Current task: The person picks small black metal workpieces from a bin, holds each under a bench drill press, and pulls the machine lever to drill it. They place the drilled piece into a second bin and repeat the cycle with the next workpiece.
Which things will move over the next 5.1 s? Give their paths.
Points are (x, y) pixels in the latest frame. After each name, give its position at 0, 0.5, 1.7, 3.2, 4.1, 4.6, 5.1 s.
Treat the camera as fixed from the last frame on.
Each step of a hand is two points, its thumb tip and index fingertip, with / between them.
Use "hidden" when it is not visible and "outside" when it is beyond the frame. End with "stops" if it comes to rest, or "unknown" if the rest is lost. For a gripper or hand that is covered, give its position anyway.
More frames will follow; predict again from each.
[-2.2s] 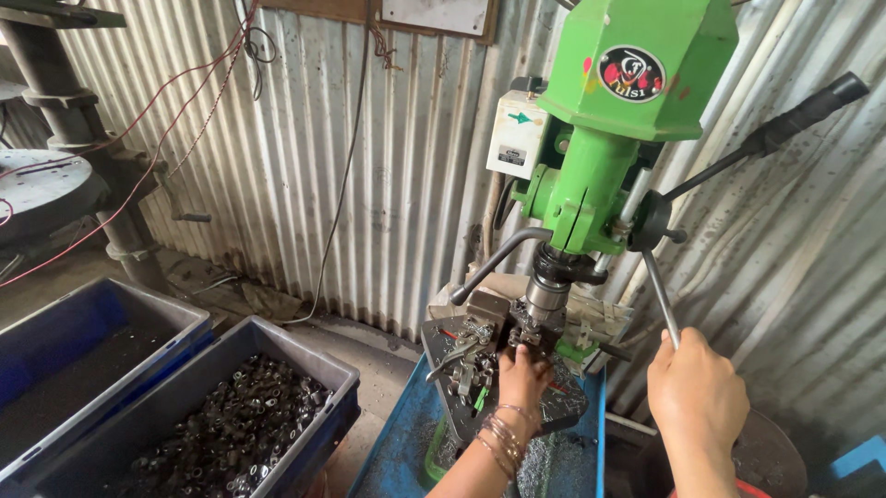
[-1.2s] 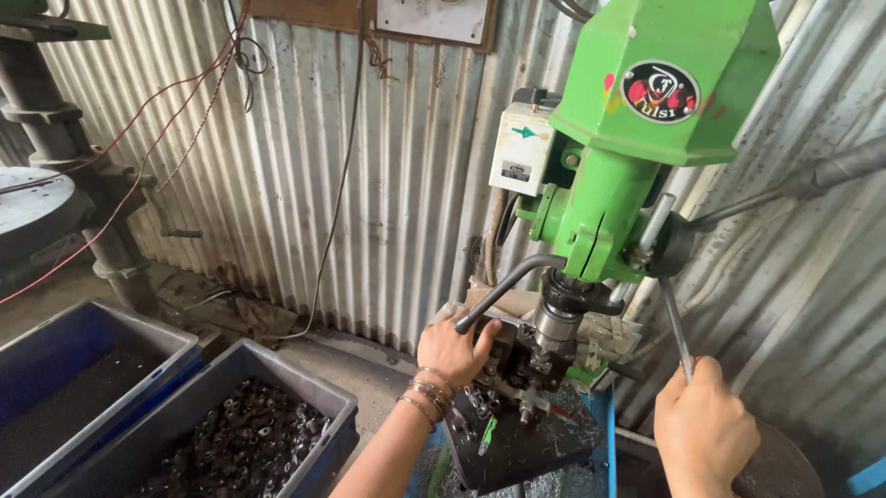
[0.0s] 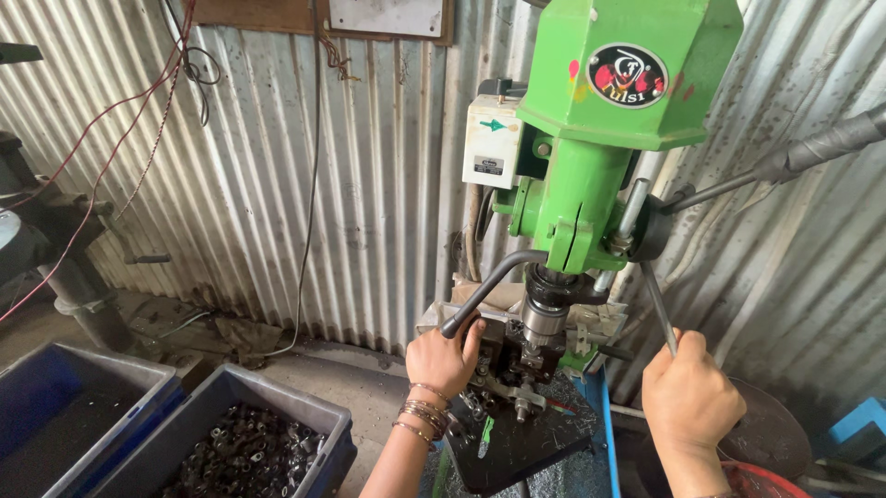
left hand: (481, 322)/(476, 318) (479, 324)/(475, 319) (477, 324)/(473, 317) (478, 324)/(474, 316) (476, 325)/(468, 323) (476, 324)/(469, 320) (475, 352)/(444, 338)
right hand: (674, 332)/(680, 364) (672, 333)/(680, 361) (666, 331)/(673, 352) (662, 328)/(669, 345) (661, 328)/(667, 344) (652, 323)/(659, 330) (671, 341)/(683, 350)

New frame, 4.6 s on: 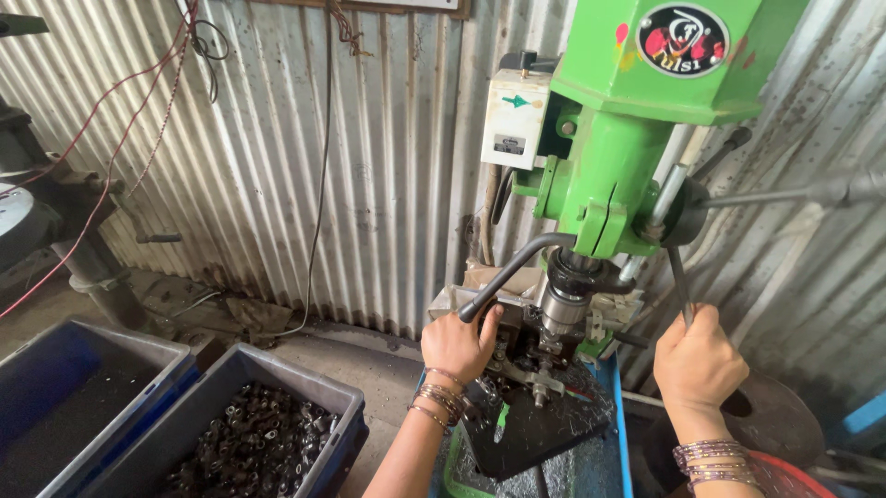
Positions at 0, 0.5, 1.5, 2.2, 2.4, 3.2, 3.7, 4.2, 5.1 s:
drill press feed lever: (680, 282) (696, 288) (769, 328) (759, 321) (756, 319) (753, 322) (757, 319) (755, 320) (749, 314)
metal toggle clamp handle: (504, 368) (505, 381) (487, 399) stops
small black metal workpiece: hidden hidden hidden hidden hidden (600, 441) (576, 398) stops
left hand: (498, 309)/(490, 306) (498, 339)/(464, 323) (601, 423)/(640, 416) outside/(525, 460) outside/(512, 457) (631, 425)/(618, 432) (551, 396)/(563, 389) (558, 399)/(582, 380) (563, 395)/(560, 388)
right hand: (683, 312)/(690, 319) (704, 331)/(716, 340) (790, 384)/(800, 407) (777, 380)/(791, 402) (773, 380)/(786, 401) (771, 377)/(785, 398) (774, 376)/(786, 400) (773, 376)/(786, 401) (764, 369)/(777, 392)

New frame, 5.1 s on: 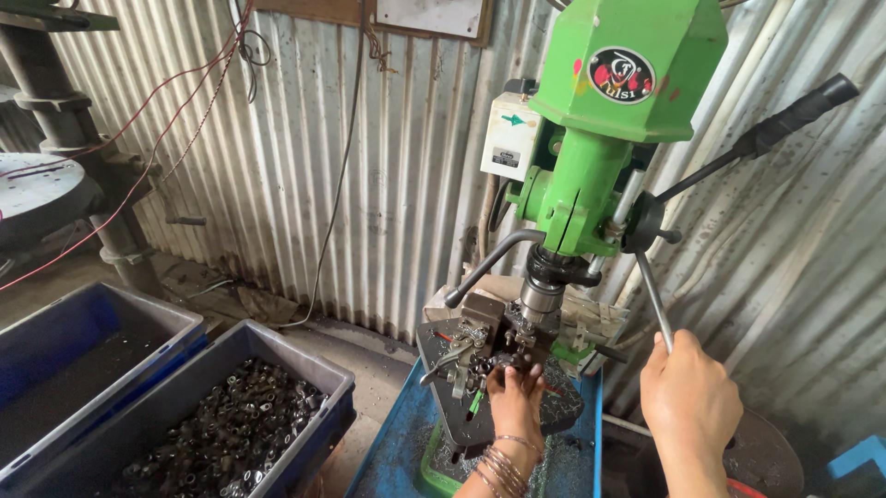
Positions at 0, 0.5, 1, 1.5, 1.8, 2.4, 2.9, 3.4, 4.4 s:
drill press feed lever: (653, 295) (657, 297) (655, 297) (649, 291) (645, 290) (634, 283) (627, 282) stops
metal toggle clamp handle: (447, 361) (447, 361) (447, 361) (479, 355) (479, 351) (473, 347) stops
left hand: (506, 359)/(505, 355) (509, 347)/(505, 340) (525, 367)/(519, 355) (467, 298)/(447, 280) (477, 301)/(465, 288) (466, 289)/(461, 283) (461, 288)/(456, 283) (457, 289)/(451, 281) (458, 289)/(446, 295)
right hand: (659, 338)/(671, 359) (660, 339)/(673, 363) (660, 339)/(671, 364) (656, 335)/(668, 360) (649, 330)/(662, 356) (645, 329)/(646, 350) (637, 322)/(637, 342) (631, 319)/(633, 338) (635, 327)/(635, 343)

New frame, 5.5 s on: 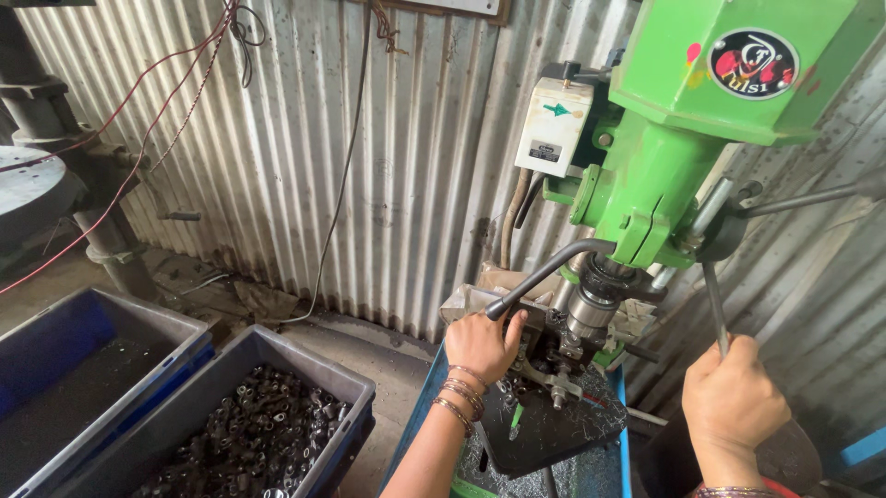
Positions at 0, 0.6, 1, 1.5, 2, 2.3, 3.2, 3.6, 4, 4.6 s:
drill press feed lever: (716, 304) (715, 302) (715, 302) (716, 301) (714, 301) (711, 302) (708, 299) (707, 299) (708, 299) (705, 287)
left hand: (524, 313)/(503, 321) (523, 313)/(500, 325) (523, 312)/(500, 324) (524, 314)/(503, 323) (526, 313)/(505, 317) (525, 312)/(506, 312) (524, 312)/(505, 310) (526, 312)/(505, 307) (527, 315)/(511, 304) (533, 310)/(517, 309)
right hand: (726, 346)/(728, 365) (723, 346)/(725, 365) (723, 345)/(725, 364) (721, 347)/(724, 365) (721, 340)/(723, 360) (721, 338)/(721, 359) (717, 329)/(719, 351) (715, 330)/(719, 350) (717, 330)/(720, 347) (708, 313)/(716, 320)

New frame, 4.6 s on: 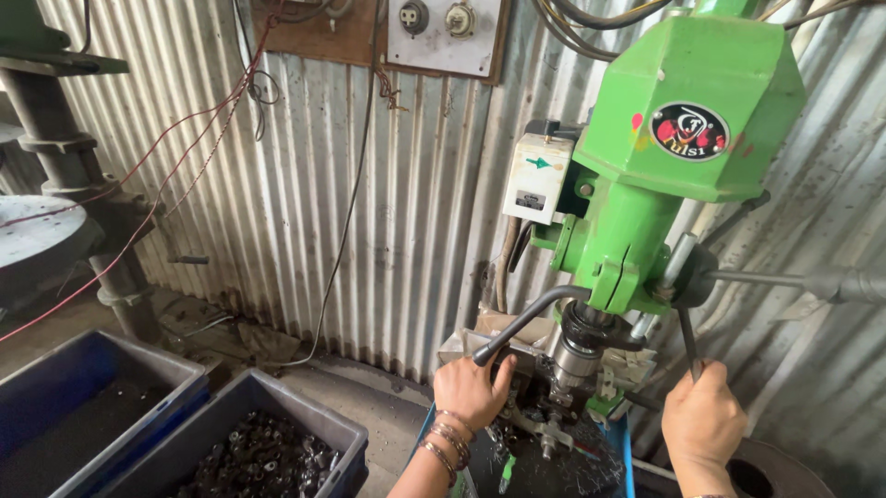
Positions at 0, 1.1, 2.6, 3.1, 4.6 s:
drill press feed lever: (687, 336) (773, 402) (777, 401) (764, 388) (698, 356)
metal toggle clamp handle: (516, 419) (499, 467) (499, 467) (541, 474) (509, 423)
left hand: (511, 359)/(497, 358) (582, 453)/(630, 476) (590, 452)/(574, 436) (562, 477)/(559, 448) (503, 361)/(481, 378)
right hand: (692, 364)/(700, 372) (796, 467)/(807, 487) (798, 462)/(810, 486) (783, 450)/(799, 479) (706, 396)/(714, 410)

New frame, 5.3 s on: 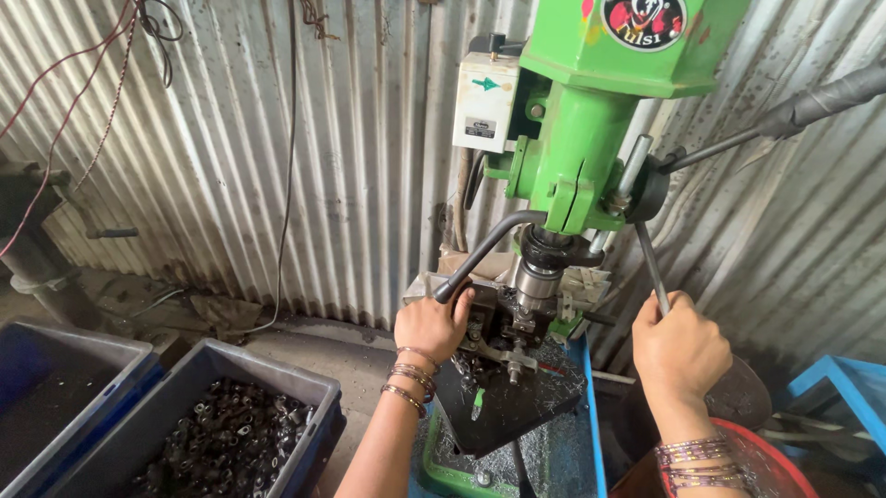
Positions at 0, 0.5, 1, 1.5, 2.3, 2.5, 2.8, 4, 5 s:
drill press feed lever: (652, 264) (649, 261) (654, 257) (655, 255) (653, 257) (654, 256) (655, 256) (650, 255) (704, 261)
left hand: (470, 293)/(458, 297) (469, 292)/(454, 301) (469, 290)/(446, 318) (467, 288)/(446, 315) (470, 289)/(447, 314) (470, 288)/(448, 315) (473, 289)/(452, 313) (473, 289)/(452, 308) (463, 331)/(446, 314)
right hand: (656, 294)/(664, 311) (653, 291)/(660, 313) (656, 298)/(664, 312) (658, 297)/(663, 308) (659, 297)/(661, 308) (660, 297)/(661, 308) (659, 297)/(660, 306) (651, 283)/(654, 301) (717, 304)/(733, 314)

